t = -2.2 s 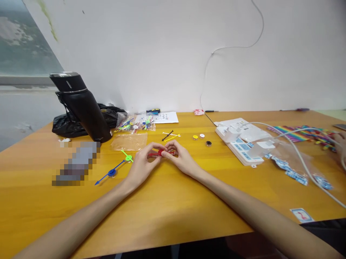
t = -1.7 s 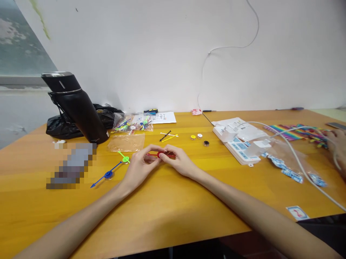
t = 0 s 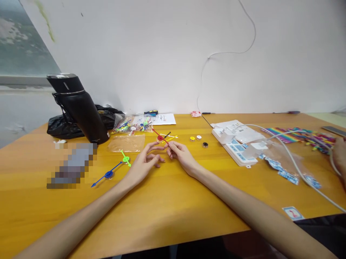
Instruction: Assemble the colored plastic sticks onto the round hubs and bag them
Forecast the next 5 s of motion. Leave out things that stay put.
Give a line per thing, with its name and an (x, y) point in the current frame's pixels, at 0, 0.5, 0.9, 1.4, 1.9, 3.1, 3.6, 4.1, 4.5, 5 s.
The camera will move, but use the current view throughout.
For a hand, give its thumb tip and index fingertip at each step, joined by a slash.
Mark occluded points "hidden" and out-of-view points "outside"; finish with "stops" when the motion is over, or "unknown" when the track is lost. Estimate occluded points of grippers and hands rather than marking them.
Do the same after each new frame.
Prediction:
red arrow stick with round hub: (161, 137) (160, 139) (136, 143) (107, 162) stops
yellow round hub: (192, 138) (192, 138) (192, 138) (192, 138) (192, 138) (162, 148) (161, 156) (157, 154) (155, 151) (158, 154)
yellow arrow stick: (171, 139) (171, 139) (171, 139) (171, 139) hidden hidden hidden (165, 148) (169, 148) (166, 148)
left hand: (161, 155)/(160, 143) (163, 160)/(166, 158) (162, 162)/(163, 164) (161, 164)/(163, 167) (163, 165)/(167, 167) (158, 156)/(158, 147) (164, 160)/(159, 156) (161, 156)/(159, 152) (156, 153)/(156, 149) (159, 162)/(168, 153)
right hand: (169, 143)/(166, 149) (165, 146)/(163, 151) (145, 148)/(146, 153) (120, 158)/(120, 164) (165, 141)/(160, 143) (164, 150)/(163, 146) (170, 149)/(163, 144) (170, 145)/(169, 147) stops

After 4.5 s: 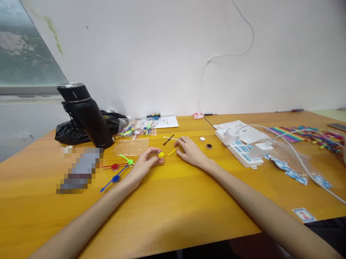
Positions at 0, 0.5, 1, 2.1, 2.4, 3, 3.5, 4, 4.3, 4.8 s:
yellow round hub: (161, 155) (164, 158) (167, 161) (161, 151) (161, 152) (162, 153) (163, 154) (162, 153) (163, 153) (157, 148)
yellow arrow stick: (173, 151) (170, 151) (168, 146) (158, 151) (158, 151) (159, 152) (160, 153) (160, 152) (160, 153) (157, 148)
left hand: (161, 157)/(161, 153) (164, 166)/(173, 156) (167, 165)/(172, 160) (163, 155)/(162, 150) (165, 156)/(165, 150) (165, 157)/(166, 152) (166, 157)/(167, 153) (165, 157)/(169, 152) (164, 156)/(168, 152) (159, 150)/(159, 147)
right hand: (177, 148)/(175, 148) (175, 149)/(173, 150) (175, 146)/(173, 146) (163, 155)/(163, 153) (164, 155)/(164, 154) (163, 155)/(165, 155) (163, 156)/(166, 151) (162, 157)/(160, 154) (162, 157)/(160, 156) (165, 149)/(163, 151)

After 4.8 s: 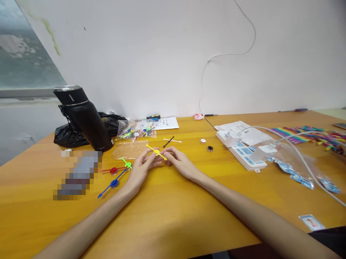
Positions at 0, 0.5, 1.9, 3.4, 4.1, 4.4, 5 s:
yellow round hub: (156, 152) (160, 147) (110, 164) stops
yellow arrow stick: (156, 152) (158, 147) (110, 164) stops
black round hub: (210, 148) (210, 148) (210, 148) (164, 163) (159, 157) stops
black arrow stick: (169, 142) (169, 142) (169, 142) (168, 145) (155, 155) (155, 156) (158, 156)
left hand: (158, 153)/(159, 150) (157, 152)/(157, 148) (165, 173)/(170, 175) (167, 166)/(169, 163) (163, 161)/(161, 154) (163, 161)/(161, 155) (162, 158)/(161, 154)
right hand: (164, 153)/(163, 154) (168, 148)/(167, 156) (121, 157)/(121, 161) (171, 142)/(169, 143) (162, 156)/(163, 157) stops

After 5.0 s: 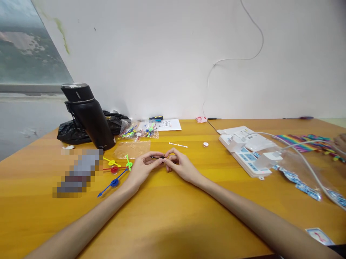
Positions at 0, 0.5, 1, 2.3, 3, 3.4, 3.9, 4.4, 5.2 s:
black round hub: (163, 158) (156, 153) (161, 146) (142, 144) (112, 155) stops
black arrow stick: (160, 158) (156, 152) (161, 146) (143, 144) (113, 155) stops
white round hub: (205, 144) (205, 144) (205, 144) (205, 144) (205, 144) (205, 144) (205, 144) (202, 144) (174, 184)
left hand: (164, 160)/(163, 156) (157, 151)/(158, 151) (161, 154)/(162, 147) (165, 169)/(168, 170) (165, 172)/(168, 178) (166, 172)/(171, 176) (168, 173)/(173, 176) (167, 173)/(173, 175) (167, 166)/(169, 166)
right hand: (164, 160)/(166, 159) (163, 159)/(165, 167) (168, 154)/(165, 160) (150, 145)/(150, 151) (122, 155)/(123, 160) (173, 151)/(168, 152) (186, 151)/(182, 153) (200, 145)/(198, 144) (182, 149)/(179, 143)

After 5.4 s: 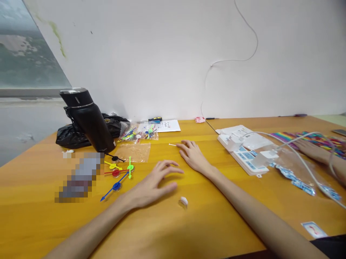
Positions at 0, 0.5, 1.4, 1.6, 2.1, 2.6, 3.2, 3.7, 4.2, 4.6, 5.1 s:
white round hub: (184, 201) (180, 186) (164, 163) (161, 162) (159, 165) (165, 164) (168, 164) stops
white arrow stick: (175, 145) (179, 153) (181, 155) (181, 155) (179, 152) (169, 156) (167, 160) (164, 164) stops
left hand: (177, 187)/(183, 177) (183, 189)/(185, 185) (165, 161)/(168, 160) (162, 158)/(166, 159) (161, 158)/(164, 160) (166, 164)/(168, 158) stops
right hand: (181, 151)/(177, 145) (183, 149)/(182, 152) (185, 153)/(185, 155) (185, 153)/(185, 155) (184, 152)/(184, 153) (174, 158)/(174, 157) (172, 161)/(170, 162) (170, 165)/(170, 164) stops

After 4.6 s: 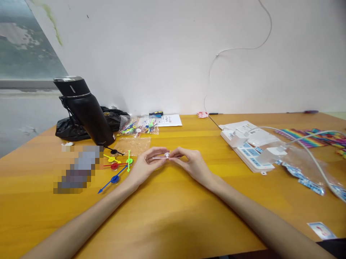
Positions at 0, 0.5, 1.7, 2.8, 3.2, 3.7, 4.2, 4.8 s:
white round hub: (167, 155) (167, 155) (167, 154) (167, 157) (164, 151) (172, 140) (132, 184) (132, 184)
white arrow stick: (165, 158) (165, 158) (165, 156) (166, 157) (163, 152) (171, 140) (130, 186) (130, 185)
left hand: (167, 160)/(167, 151) (167, 160)/(167, 151) (167, 159)/(166, 153) (168, 159)/(166, 156) (163, 153)/(161, 150) (178, 183)/(180, 186) (177, 196)/(185, 202) (176, 191)/(182, 195)
right hand: (171, 159)/(170, 159) (170, 159)/(171, 159) (170, 158)/(170, 157) (169, 159)/(169, 158) (172, 153)/(172, 158) (181, 142)/(178, 149) (142, 176)/(144, 182) (188, 143)/(184, 144)

